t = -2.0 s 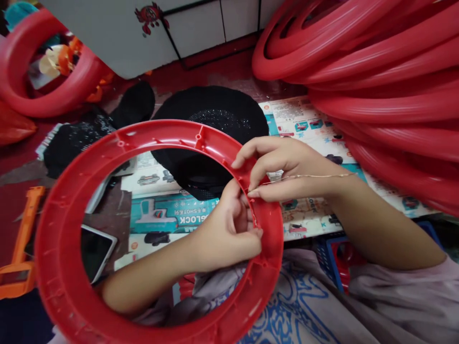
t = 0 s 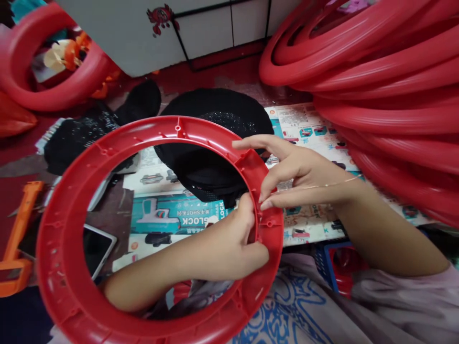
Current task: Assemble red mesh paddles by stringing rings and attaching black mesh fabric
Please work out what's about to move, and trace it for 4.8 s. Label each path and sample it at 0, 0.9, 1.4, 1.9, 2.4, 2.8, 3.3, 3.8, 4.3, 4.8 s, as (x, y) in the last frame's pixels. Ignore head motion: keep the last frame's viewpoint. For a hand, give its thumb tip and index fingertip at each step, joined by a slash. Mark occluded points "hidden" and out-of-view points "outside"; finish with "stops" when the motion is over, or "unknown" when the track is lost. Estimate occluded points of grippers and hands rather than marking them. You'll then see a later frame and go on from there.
red plastic ring: (160, 233) (167, 232) (165, 238) (158, 245) (157, 244) (146, 239) (152, 239) (155, 242) (158, 246) (167, 248)
thin wire string: (314, 187) (314, 188) (310, 185) (306, 189) (300, 186) (305, 186) (307, 184) (308, 183) (309, 177) (312, 188)
left hand: (264, 244)/(269, 206) (270, 259)/(279, 200) (274, 253)/(280, 202) (280, 227)/(272, 197) (274, 241)/(277, 197) (279, 219)/(273, 191) (269, 239)/(270, 204) (278, 212)/(273, 187) (270, 236)/(273, 196) (278, 253)/(285, 206)
right hand: (263, 203)/(263, 207) (264, 212)/(268, 213) (267, 206)/(275, 208) (265, 208)/(266, 210) (260, 202)/(258, 204) (259, 198)/(259, 198) (258, 201)/(259, 203) (261, 196)/(260, 199) (259, 198)/(259, 198) (268, 211)/(268, 213)

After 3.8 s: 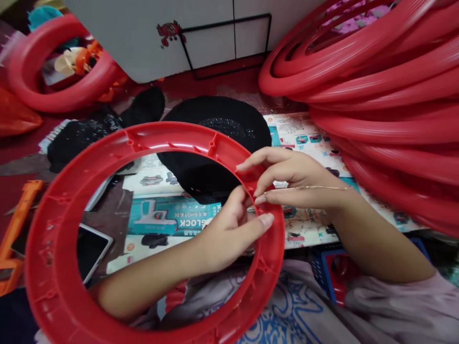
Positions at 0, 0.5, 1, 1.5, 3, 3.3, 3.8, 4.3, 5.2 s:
red plastic ring: (155, 240) (158, 244) (166, 247) (171, 246) (165, 250) (174, 249) (178, 252) (156, 247) (163, 259)
thin wire string: (303, 187) (303, 182) (306, 192) (308, 191) (316, 203) (310, 188) (305, 190) (300, 197) (304, 192)
left hand: (274, 214)/(270, 191) (266, 239)/(270, 200) (273, 256)/(281, 210) (280, 256)/(287, 208) (276, 247)/(280, 208) (282, 241)/(274, 199) (273, 214)/(259, 190) (260, 216)/(258, 192) (265, 210)/(253, 184)
right hand: (258, 198)/(257, 202) (256, 201)/(256, 201) (264, 213)/(265, 215) (264, 207)/(266, 210) (265, 205)/(265, 212) (265, 201)/(265, 213) (264, 205)/(259, 216) (259, 192)/(251, 201) (255, 200)/(253, 200)

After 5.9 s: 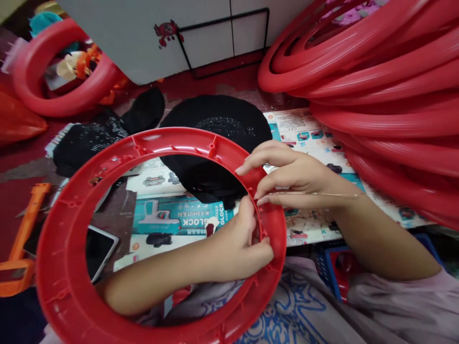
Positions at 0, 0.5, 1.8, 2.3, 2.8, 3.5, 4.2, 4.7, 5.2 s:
red plastic ring: (161, 243) (163, 246) (167, 248) (167, 243) (160, 250) (147, 242) (166, 241) (161, 244) (156, 246)
thin wire string: (312, 194) (311, 194) (306, 198) (305, 195) (308, 193) (301, 193) (300, 191) (302, 190) (316, 206)
left hand: (270, 238)/(271, 206) (275, 215)/(261, 183) (276, 253)/(278, 207) (279, 256)/(277, 213) (267, 216)/(263, 195) (265, 222)/(265, 210) (272, 235)/(272, 202) (269, 214)/(260, 190) (265, 227)/(262, 201)
right hand: (261, 197)/(260, 204) (264, 196)/(262, 204) (261, 207)/(257, 216) (262, 208)/(263, 212) (261, 212)/(259, 212) (259, 201)/(259, 203) (258, 201)/(257, 206) (257, 204)/(254, 204) (262, 200)/(263, 203)

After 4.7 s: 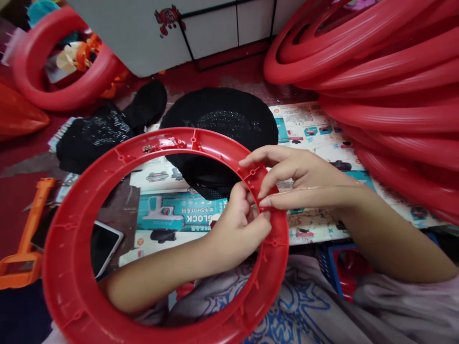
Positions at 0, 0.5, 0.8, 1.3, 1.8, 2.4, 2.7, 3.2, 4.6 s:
red plastic ring: (166, 241) (161, 243) (164, 244) (170, 243) (173, 240) (167, 242) (152, 235) (145, 242) (159, 244)
thin wire string: (312, 187) (328, 205) (323, 207) (331, 194) (339, 196) (328, 225) (315, 196) (304, 211) (283, 204)
left hand: (276, 211)/(266, 187) (271, 225)/(268, 198) (273, 231)/(269, 208) (281, 242)/(277, 210) (293, 247)/(286, 210) (279, 214)/(272, 194) (271, 219)/(271, 190) (272, 229)/(274, 201) (286, 234)/(283, 200)
right hand: (263, 201)/(261, 201) (269, 198)/(270, 201) (269, 191)/(270, 199) (267, 199)/(268, 201) (272, 206)/(277, 206) (267, 202)/(280, 206) (268, 193)/(265, 199) (265, 188)/(259, 197) (266, 192)/(267, 196)

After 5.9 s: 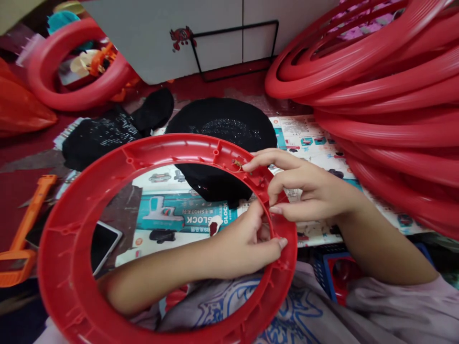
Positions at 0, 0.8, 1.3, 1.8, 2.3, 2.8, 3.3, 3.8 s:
thin wire string: (270, 214) (260, 200) (263, 207) (258, 201) (259, 194) stops
left hand: (291, 244)/(285, 209) (284, 237)/(280, 206) (283, 238)/(278, 203) (282, 242)/(282, 206) (281, 211)/(269, 192) (275, 225)/(268, 196) (276, 235)/(273, 207) (277, 228)/(272, 193)
right hand: (272, 208)/(274, 208) (261, 197)/(263, 197) (272, 204)/(269, 209) (266, 199)/(262, 201) (265, 192)/(264, 196) (267, 196)/(261, 195) (266, 196)/(259, 203) (269, 194)/(267, 204)

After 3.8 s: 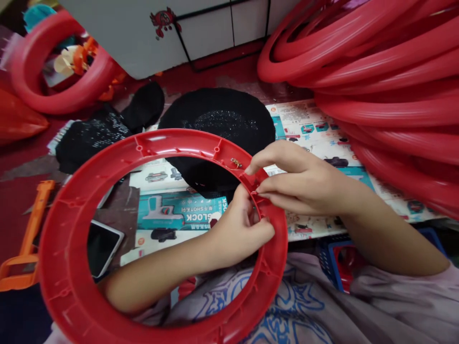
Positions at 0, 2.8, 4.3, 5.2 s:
red plastic ring: (164, 243) (312, 322) (214, 184) (214, 184)
black mesh fabric with white logo: (217, 133) hidden (244, 111) (274, 296)
right hand: (266, 188)/(264, 198) (395, 206)/(368, 197) unknown

